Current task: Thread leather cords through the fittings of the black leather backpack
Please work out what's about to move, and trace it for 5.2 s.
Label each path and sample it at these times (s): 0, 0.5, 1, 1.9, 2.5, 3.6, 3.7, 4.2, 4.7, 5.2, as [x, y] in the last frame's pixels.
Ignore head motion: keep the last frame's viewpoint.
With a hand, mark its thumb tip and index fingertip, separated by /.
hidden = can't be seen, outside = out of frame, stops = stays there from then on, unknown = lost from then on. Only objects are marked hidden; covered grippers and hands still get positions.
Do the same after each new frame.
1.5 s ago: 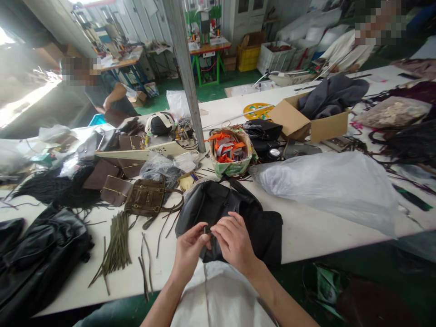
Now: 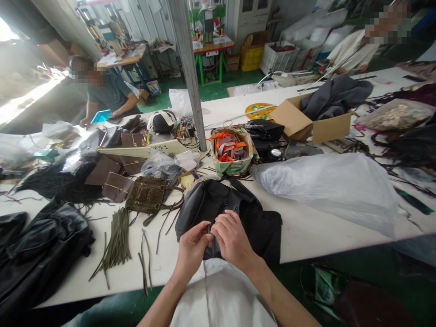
black leather drawstring cord: hidden [214, 231] [211, 232] [206, 232] [199, 210] [196, 215] [197, 216] [183, 205] [181, 210] [181, 212]
small dark cord lock: [209, 229] [210, 228] [211, 230] [208, 231] hidden [198, 217] [199, 217] [225, 216] [227, 216] [222, 216]
left hand: [211, 234]/[211, 225] [211, 234]/[211, 225] [214, 235]/[213, 226] [205, 228]/[206, 235] [192, 204]/[190, 209] [193, 215]/[192, 222] [191, 218]/[193, 223] [162, 201]/[161, 208] [161, 206]/[158, 213] [162, 206]/[154, 218]
right hand: [216, 231]/[213, 235] [218, 232]/[215, 231] [217, 230]/[214, 232] [211, 232]/[211, 228] [206, 228]/[211, 202] [195, 221]/[194, 209] [193, 222]/[194, 211] [222, 218]/[220, 212] [224, 223]/[228, 205] [219, 219]/[217, 211]

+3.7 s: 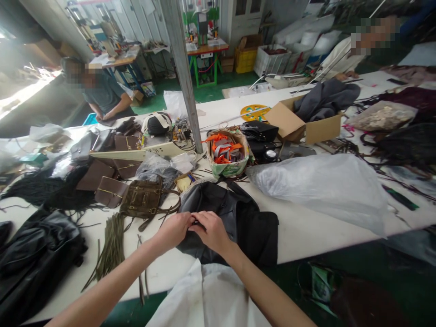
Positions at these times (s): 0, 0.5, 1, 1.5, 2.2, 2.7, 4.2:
black leather drawstring cord: [193, 221] [180, 210] [178, 215] [177, 217] [175, 218] [182, 227] [231, 226]
small dark cord lock: [196, 222] [223, 219] [224, 219] [219, 219] [224, 219] [225, 223] [232, 225]
left hand: [188, 222]/[190, 227] [157, 207]/[156, 214] [157, 211]/[154, 219] [157, 212]/[149, 225] [155, 215]/[151, 226] [160, 228]/[155, 238] [228, 231]/[230, 215]
right hand: [190, 227]/[190, 216] [219, 221]/[218, 215] [221, 226]/[225, 208] [217, 222]/[215, 214] [222, 228]/[221, 211] [223, 226]/[223, 221] [230, 227]/[228, 218]

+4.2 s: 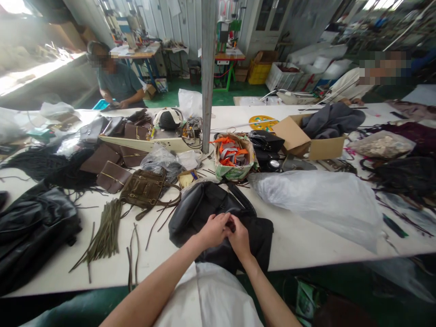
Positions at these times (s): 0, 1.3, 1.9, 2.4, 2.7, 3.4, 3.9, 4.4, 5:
black leather drawstring cord: [230, 225] [212, 230] [211, 225] [216, 222] [218, 228] [210, 235] [208, 231] [203, 233] [207, 231]
small dark cord lock: [230, 225] [213, 234] hidden hidden hidden hidden hidden hidden hidden
left hand: [226, 230]/[230, 215] [213, 217]/[207, 224] [209, 220]/[200, 231] [211, 223]/[203, 234] [212, 236]/[204, 250] [214, 225]/[212, 234] [208, 236]/[208, 229] [199, 233]/[198, 235] [208, 227]/[200, 235]
right hand: [227, 227]/[227, 217] [220, 230]/[218, 233] [226, 221]/[216, 222] [224, 218]/[218, 216] [228, 212]/[223, 215] [217, 224]/[208, 226] [214, 234]/[207, 231] [211, 233]/[205, 227] [217, 231]/[213, 223]

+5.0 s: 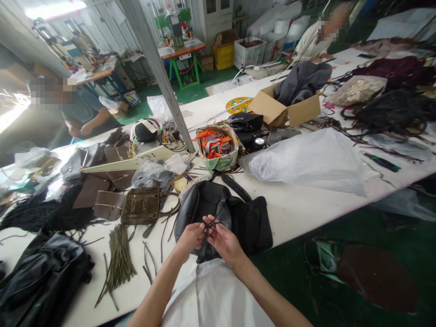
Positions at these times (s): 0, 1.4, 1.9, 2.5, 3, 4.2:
black leather backpack: [223, 218] [223, 218] [220, 221] [217, 221] [197, 234] [199, 220]
black leather drawstring cord: [208, 227] [190, 240] [180, 241] [117, 300] [148, 301] [187, 245]
left hand: [207, 223]/[203, 233] [169, 256]/[171, 263] [159, 247]/[164, 259] outside outside [177, 278]/[192, 273]
right hand: [217, 224]/[212, 218] [213, 224]/[212, 216] [220, 234]/[226, 230] [191, 229]/[205, 231] [194, 197]/[201, 189] [191, 209]/[186, 210]

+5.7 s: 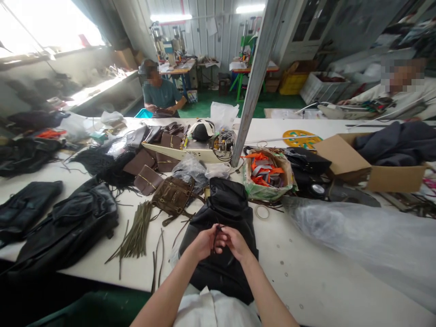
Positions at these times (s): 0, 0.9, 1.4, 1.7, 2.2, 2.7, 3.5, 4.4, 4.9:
black leather drawstring cord: [217, 234] [220, 236] [217, 240] [216, 242] [213, 246] [218, 239] [218, 243] [217, 242] [217, 220]
small dark cord lock: hidden hidden hidden hidden hidden hidden hidden [216, 253] [197, 271]
right hand: [222, 229]/[218, 228] [221, 226]/[217, 228] [221, 220]/[220, 219] [218, 217]/[218, 215] [212, 231]/[210, 235] [214, 233]/[212, 231] [215, 231]/[211, 233] [214, 225]/[215, 226] [218, 209]/[219, 209]

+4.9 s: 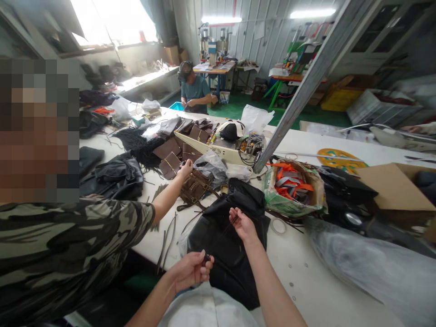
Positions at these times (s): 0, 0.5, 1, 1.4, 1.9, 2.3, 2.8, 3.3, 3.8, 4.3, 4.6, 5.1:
black leather drawstring cord: [232, 218] [209, 239] [220, 244] [221, 243] [223, 242] [225, 241] [225, 237] [220, 233] [222, 237] [224, 240] [226, 242] hidden
small dark cord lock: [206, 258] [198, 256] [191, 245] [197, 241] [215, 246] [222, 244] [217, 244] [210, 243] [216, 244] [220, 242] stops
left hand: [205, 250]/[212, 259] [196, 252]/[204, 258] [188, 249]/[194, 241] [202, 242]/[200, 234] [215, 246]/[218, 252] [220, 242]/[223, 246] [217, 242]/[218, 243] [210, 241]/[210, 238] [217, 244]/[220, 243] [215, 243]/[216, 241] [220, 247]/[220, 239] [224, 250]/[223, 238]
right hand: [235, 208]/[236, 208] [214, 227]/[212, 232] [217, 237]/[218, 237] [225, 249]/[227, 248] [220, 259]/[211, 247] [225, 251]/[220, 242] [228, 251]/[226, 239] [223, 238]/[219, 231] [220, 252]/[213, 242] [223, 247]/[218, 239] stops

